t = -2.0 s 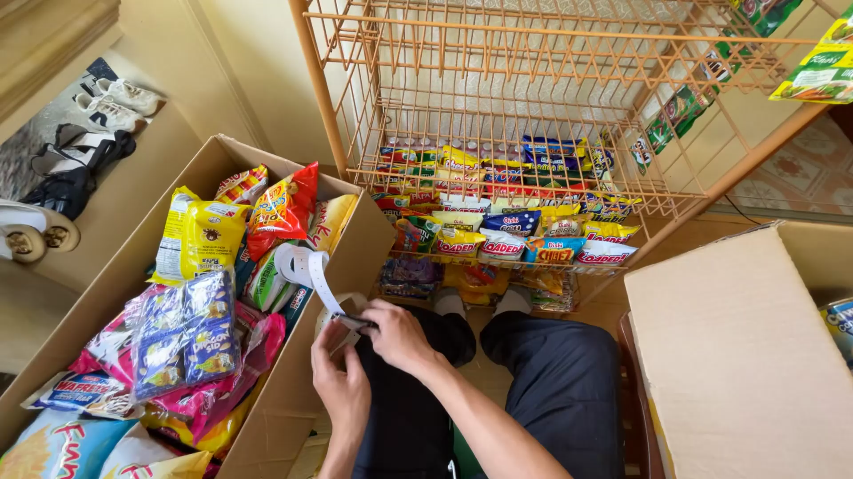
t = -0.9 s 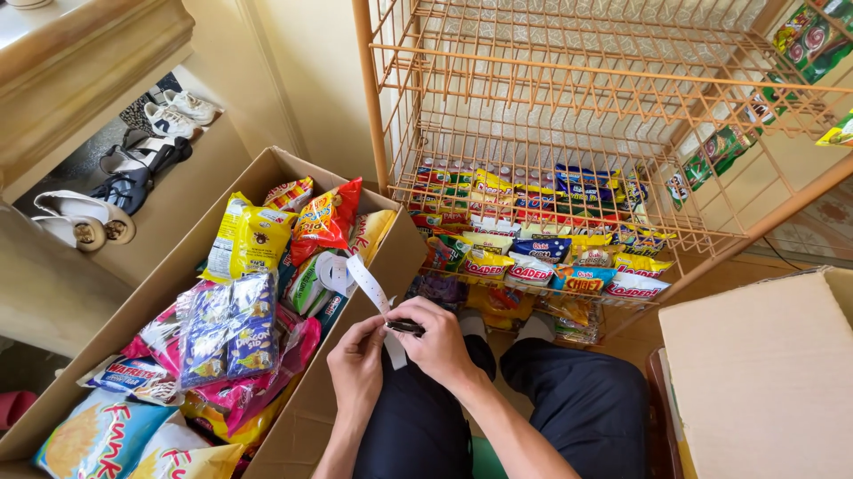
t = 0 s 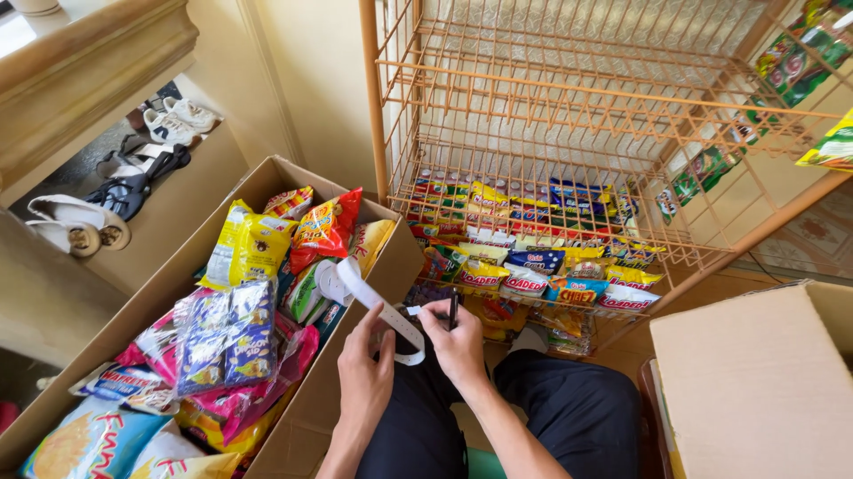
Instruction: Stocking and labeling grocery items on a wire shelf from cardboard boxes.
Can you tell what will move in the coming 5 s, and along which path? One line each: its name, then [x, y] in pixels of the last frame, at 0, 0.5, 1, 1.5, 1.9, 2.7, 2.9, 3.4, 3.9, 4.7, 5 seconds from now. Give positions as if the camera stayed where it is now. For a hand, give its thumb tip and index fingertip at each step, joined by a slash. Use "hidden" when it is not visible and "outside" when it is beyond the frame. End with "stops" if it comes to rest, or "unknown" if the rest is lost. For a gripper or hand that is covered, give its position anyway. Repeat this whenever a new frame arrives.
black pen: [453, 311] [486, 373] outside outside outside outside [701, 230] [575, 283] [586, 319] [580, 354] [594, 355]
yellow Argentina can: hidden hidden hidden outside outside [769, 318] [636, 290] [521, 329] [533, 359] [523, 391] [539, 398]
small white price sticker: [413, 310] [486, 323] [655, 355] outside outside [705, 305] [629, 280] [521, 332] hidden hidden hidden
left hand: [388, 331]/[381, 307] [463, 334]/[479, 325] [640, 353]/[646, 356] outside outside [687, 305]/[693, 306] [615, 279]/[617, 279] [518, 325]/[514, 321] [525, 351]/[509, 348] [507, 376]/[519, 341] [525, 377]/[540, 345]
right hand: [423, 313]/[421, 317] [488, 335]/[492, 329] [843, 404]/[837, 375] outside outside [777, 281]/[787, 275] [636, 252]/[655, 248] [552, 288]/[538, 290] [558, 321]/[556, 331] [526, 391]/[547, 352] [554, 397]/[567, 365]

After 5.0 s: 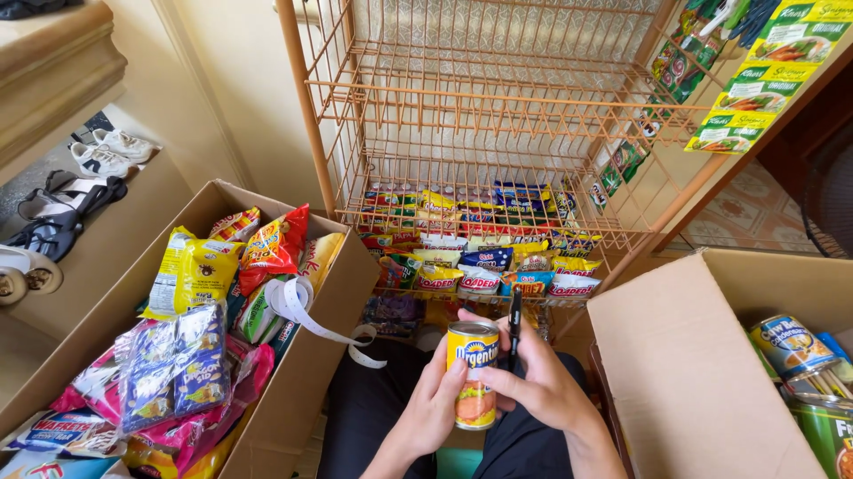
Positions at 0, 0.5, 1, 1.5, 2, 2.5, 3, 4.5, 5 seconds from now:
black pen: [514, 330] [578, 381] [527, 431] [521, 426] [521, 424] [525, 423] [527, 428] [545, 418] [523, 363]
yellow Argentina can: [473, 375] [458, 362] [462, 373] [455, 371] [455, 369] [458, 374] [460, 373] [460, 377] [433, 315]
small white price sticker: hidden [461, 360] [470, 377] [464, 374] [462, 371] [465, 375] [469, 378] [468, 379] [436, 322]
left hand: [461, 358]/[475, 330] [438, 339]/[465, 331] [446, 357]/[458, 328] [439, 353]/[452, 330] [438, 354]/[454, 330] [438, 357]/[456, 332] [452, 364]/[454, 326] [449, 363]/[453, 326] [419, 300]/[426, 279]
right hand: [483, 371]/[494, 342] [584, 359]/[528, 371] [499, 374]/[506, 412] [492, 362]/[500, 402] [494, 359]/[503, 406] [495, 372]/[502, 393] [504, 367]/[505, 406] [516, 367]/[519, 402] [467, 322]/[474, 312]

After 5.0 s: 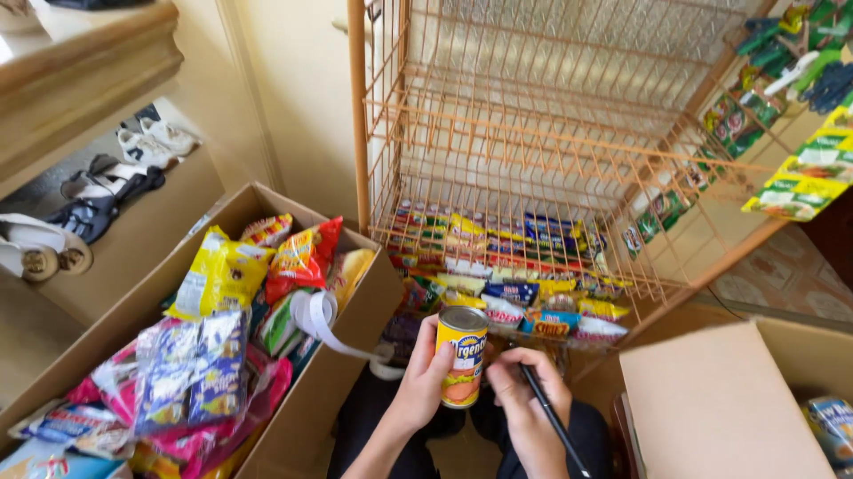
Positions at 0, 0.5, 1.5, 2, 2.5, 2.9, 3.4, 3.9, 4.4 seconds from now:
black pen: [553, 419] [509, 311] [443, 188] [439, 176] [430, 183] stops
yellow Argentina can: [461, 355] [458, 269] [417, 173] [421, 159] [415, 152] [414, 145] stops
left hand: [448, 339]/[456, 316] [438, 255]/[466, 245] [411, 199]/[408, 179] [418, 180]/[409, 160] [422, 174]/[414, 160] [423, 181]/[405, 158] [426, 182]/[408, 154] [423, 189]/[406, 155] [423, 188]/[405, 161]
right hand: [496, 367]/[504, 357] [455, 298]/[476, 283] [419, 184]/[432, 170] [431, 167]/[435, 168] [429, 168]/[433, 175] [432, 159]/[425, 167] [432, 162]/[426, 173] [435, 157]/[428, 168] [472, 171]/[466, 182]

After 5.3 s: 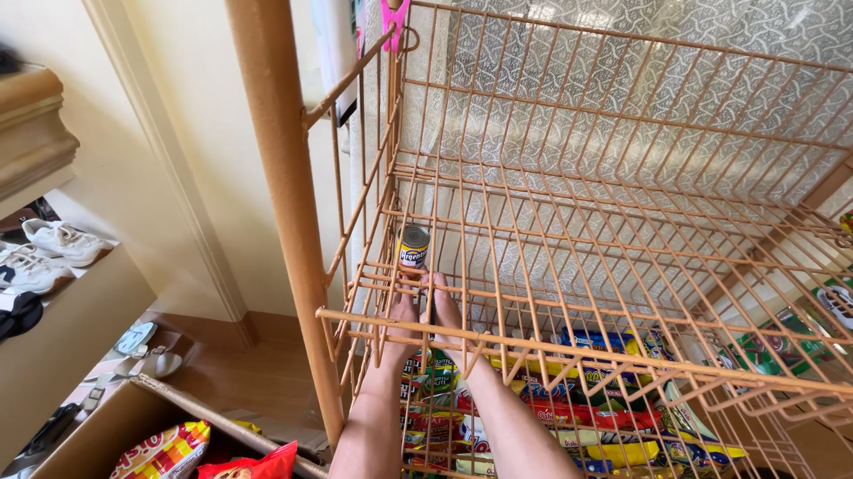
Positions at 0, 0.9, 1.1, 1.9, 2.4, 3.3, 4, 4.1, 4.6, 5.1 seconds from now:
black pen: [429, 311] [428, 304] [442, 305] outside hidden hidden outside outside outside outside
yellow Argentina can: [413, 251] [411, 248] [396, 273] stops
left hand: [428, 312]/[399, 271] [418, 314]/[398, 272] [407, 319]/[413, 291] outside unknown
right hand: [433, 274]/[426, 287] [421, 285]/[423, 284] [422, 304]/[426, 293] outside unknown

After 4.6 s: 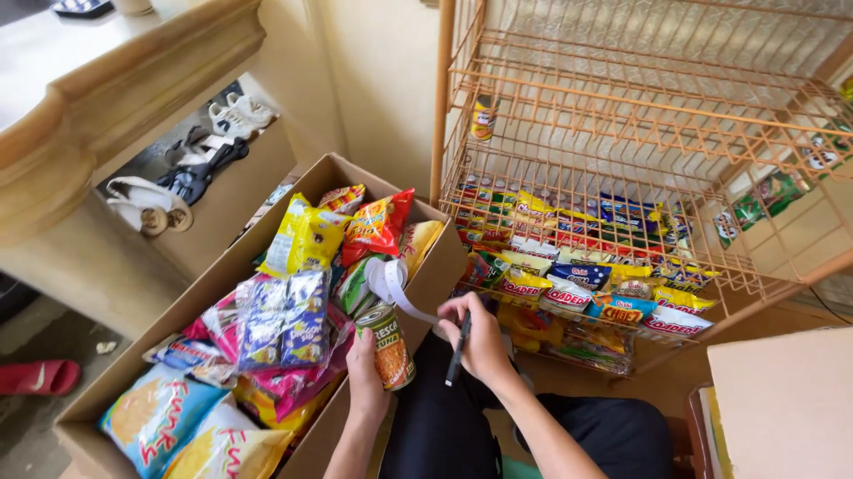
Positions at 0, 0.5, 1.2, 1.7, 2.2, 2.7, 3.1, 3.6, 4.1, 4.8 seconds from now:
black pen: [458, 347] [468, 360] [476, 375] [474, 371] [469, 367] [527, 344] [521, 410] [539, 439] [677, 457] [664, 468]
green Fresca tuna can: [386, 347] [392, 354] [406, 374] [414, 371] [422, 369] [440, 361] [461, 354] [504, 354] [553, 381] [573, 389]
small white price sticker: hidden hidden hidden hidden hidden [479, 310] [490, 350] [517, 364] [542, 375] [582, 394]
left hand: [364, 331]/[383, 319] [359, 330]/[397, 317] [383, 347]/[420, 334] [391, 343]/[427, 334] [401, 342]/[434, 335] [417, 331]/[452, 321] [441, 332]/[457, 328] [484, 334]/[509, 347] [548, 357]/[567, 362] [580, 388]/[570, 331]
right hand: [440, 323]/[455, 313] [434, 340]/[462, 328] [443, 334]/[471, 334] [442, 327]/[458, 325] [450, 315]/[462, 317] [491, 310]/[512, 315] [503, 346]/[531, 367] [507, 389]/[526, 400] [652, 379]/[630, 378] [613, 392]/[630, 412]

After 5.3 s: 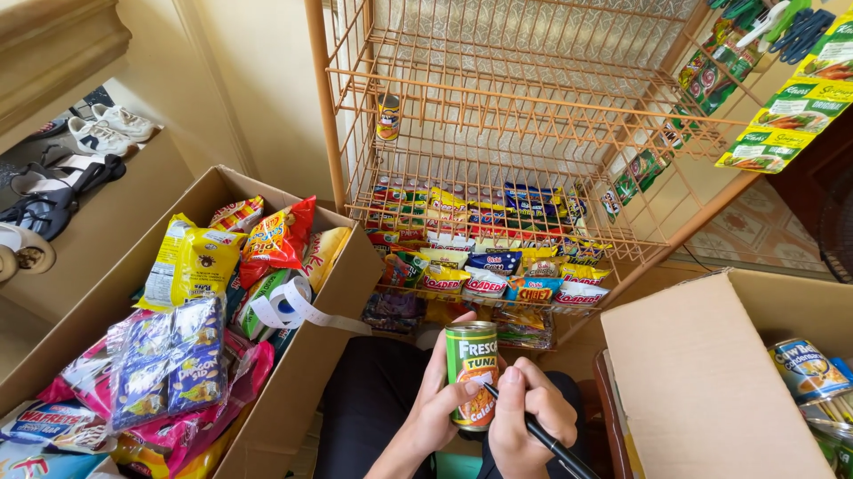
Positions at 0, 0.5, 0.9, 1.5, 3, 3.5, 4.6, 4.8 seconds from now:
black pen: [540, 432] [540, 433] [540, 432] [567, 384] [447, 156] [424, 114] [415, 96] [412, 100]
green Fresca tuna can: [473, 375] [473, 375] [472, 377] [461, 347] [414, 135] [397, 88] stops
small white price sticker: [481, 381] [481, 382] [479, 383] [464, 352] hidden hidden hidden hidden
left hand: [473, 385]/[471, 315] [473, 387]/[472, 317] [472, 385]/[473, 317] [453, 332]/[465, 294] [407, 157]/[403, 142] [397, 127]/[383, 114] [395, 153]/[383, 119] [392, 153]/[383, 118]
right hand: [513, 366]/[521, 409] [512, 365]/[519, 410] [515, 366]/[519, 410] [547, 347]/[528, 352] [417, 162]/[429, 148] [395, 105]/[411, 92] [391, 96]/[409, 87] [395, 96]/[413, 86]

